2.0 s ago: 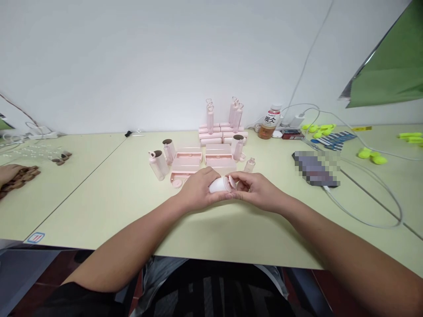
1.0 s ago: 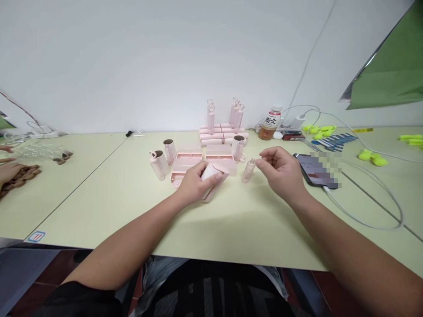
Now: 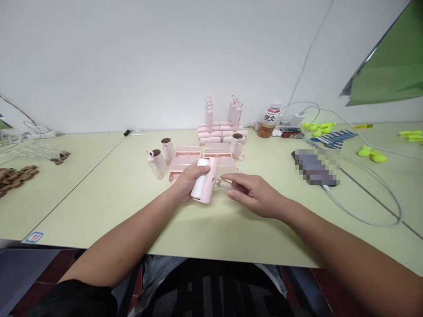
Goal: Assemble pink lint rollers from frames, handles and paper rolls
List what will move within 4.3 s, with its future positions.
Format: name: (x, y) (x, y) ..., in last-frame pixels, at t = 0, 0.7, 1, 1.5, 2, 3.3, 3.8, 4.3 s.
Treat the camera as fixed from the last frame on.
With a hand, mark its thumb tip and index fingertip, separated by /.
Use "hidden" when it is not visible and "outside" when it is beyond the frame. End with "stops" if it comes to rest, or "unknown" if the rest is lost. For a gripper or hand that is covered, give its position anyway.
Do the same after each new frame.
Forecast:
white paper roll: (200, 180) (206, 183) (208, 184) (197, 175) (193, 172) (199, 178) (199, 179) (197, 175)
pink lint roller frame: (210, 181) (215, 187) (217, 187) (208, 175) (204, 171) (209, 179) (209, 180) (207, 175)
pink handle with loop: (225, 184) (231, 189) (231, 188) (231, 176) (229, 168) (236, 181) (236, 183) (234, 174)
left hand: (212, 167)/(211, 166) (219, 174)/(214, 170) (222, 175)/(214, 169) (211, 164)/(203, 161) (205, 159)/(198, 157) (213, 166)/(205, 163) (213, 167)/(206, 163) (209, 162)/(202, 157)
right hand: (228, 193)/(219, 181) (230, 192)/(222, 187) (229, 193)/(222, 189) (240, 168)/(242, 165) (255, 157)/(259, 163) (257, 162)/(254, 184) (259, 160)/(263, 186) (272, 156)/(247, 166)

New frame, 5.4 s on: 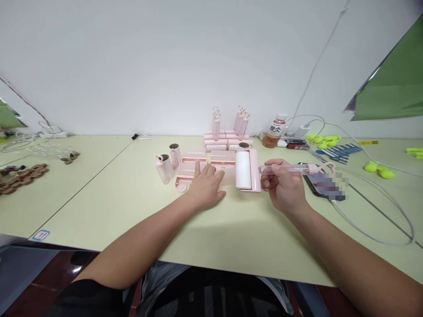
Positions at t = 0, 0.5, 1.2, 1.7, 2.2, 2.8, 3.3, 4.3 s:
white paper roll: (243, 170) (253, 164) (239, 169) (237, 168) hidden hidden hidden hidden
pink lint roller frame: (255, 171) (267, 166) (251, 171) (249, 172) (242, 172) (243, 206) (225, 161) hidden
pink handle with loop: (292, 170) (312, 169) (299, 180) (295, 179) (280, 180) (277, 180) (236, 109) hidden
translucent pink roller cover: (227, 178) (230, 178) (224, 164) (226, 165) (230, 171) (226, 169) (221, 168) hidden
left hand: (225, 192)/(224, 174) (229, 185)/(224, 176) (220, 172)/(219, 169) (222, 175)/(221, 161) (229, 181)/(228, 164) (243, 193)/(246, 187) (229, 140)/(222, 141) unknown
right hand: (270, 165)/(268, 166) (287, 164)/(283, 164) (269, 175)/(264, 169) (266, 176)/(260, 169) (256, 176)/(250, 168) (245, 185)/(245, 185) (263, 180)/(257, 170) (249, 194)/(243, 195)

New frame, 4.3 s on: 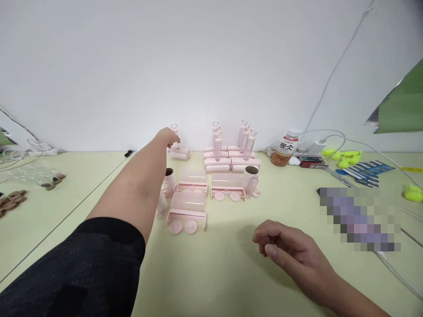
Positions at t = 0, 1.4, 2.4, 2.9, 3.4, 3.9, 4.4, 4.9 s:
pink handle with loop: hidden (179, 138) (177, 151) stops
white paper roll: (160, 200) (160, 200) (160, 200) (159, 200) (222, 194) (262, 232) (254, 234) (247, 239)
round pink end cap: (191, 227) (191, 227) (191, 227) (191, 227) (191, 227) (198, 225) (205, 222) (214, 219)
right hand: (266, 246)/(257, 245) (257, 244)/(249, 244) (239, 241)/(236, 239) (240, 238)/(239, 235) (245, 246)/(236, 224) (250, 245)/(245, 229) (244, 250)/(243, 236) (240, 261)/(236, 241)

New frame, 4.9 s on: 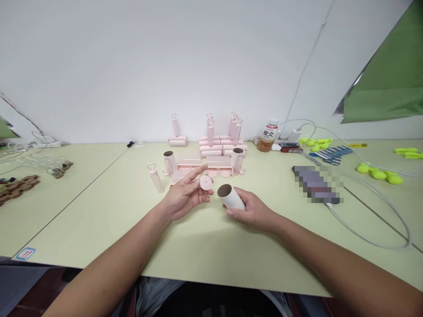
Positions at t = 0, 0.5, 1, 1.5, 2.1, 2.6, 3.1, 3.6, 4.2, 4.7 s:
white paper roll: (231, 198) (228, 201) (227, 198) (219, 198) (220, 199) (216, 204) (220, 203) (220, 199) (219, 199) (230, 190)
round pink end cap: (206, 182) (203, 190) (219, 192) (236, 194) (236, 194) (235, 190) (231, 195) (228, 189) (225, 184) (238, 174)
left hand: (204, 180)/(208, 170) (210, 188)/(207, 191) (232, 211)/(230, 199) (219, 199)/(213, 204) (221, 202)/(215, 205) (221, 205)/(218, 201) (226, 214)/(224, 203) (227, 208)/(222, 200) (225, 204)/(222, 189) (203, 193)/(201, 184)
right hand: (225, 213)/(224, 203) (224, 214)/(221, 201) (222, 208)/(219, 190) (274, 162)/(286, 158) (250, 174)/(249, 170) (233, 192)/(230, 188) (233, 199)/(230, 193) (234, 200)/(233, 176) (225, 212)/(220, 177) (235, 184)/(231, 172)

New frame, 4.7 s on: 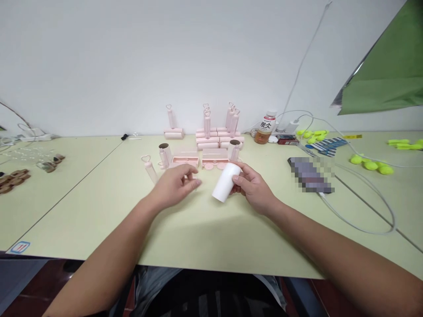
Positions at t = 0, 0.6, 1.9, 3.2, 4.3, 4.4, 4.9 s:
round pink end cap: (234, 166) (236, 164) (244, 172) hidden hidden hidden hidden
round pink end cap: hidden hidden (199, 178) (201, 174) (210, 179) (209, 177) (215, 173)
left hand: (199, 185)/(197, 177) (178, 194)/(174, 197) (199, 171)/(192, 175) (204, 173)/(198, 176) (208, 181)/(210, 174) (208, 182)/(208, 168) (216, 199)/(218, 165)
right hand: (231, 176)/(227, 165) (233, 174)/(229, 163) (234, 175)/(233, 169) (222, 192)/(230, 182) (224, 200)/(219, 181) (224, 198)/(217, 182) (225, 191)/(220, 179)

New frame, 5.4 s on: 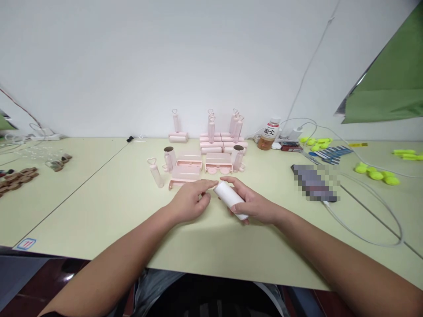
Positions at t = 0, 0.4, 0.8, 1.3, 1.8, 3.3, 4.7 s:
white paper roll: (231, 200) (233, 196) (230, 196) (223, 211) (222, 208) (235, 222) (227, 199)
round pink end cap: (219, 187) (221, 183) (218, 184) (203, 212) (208, 222) hidden hidden
pink lint roller frame: (180, 183) (196, 185) (196, 186) (196, 197) (202, 202) (222, 226) (218, 207)
left hand: (207, 195)/(222, 182) (191, 187)/(197, 187) (197, 187)/(195, 192) (207, 188)/(206, 176) (211, 182)/(212, 178) (229, 206)/(234, 203) (210, 198)/(223, 190)
right hand: (232, 210)/(221, 179) (231, 205)/(224, 176) (229, 205)/(223, 185) (228, 218)/(221, 205) (226, 208)/(224, 190) (228, 222)/(215, 185) (220, 211)/(217, 175)

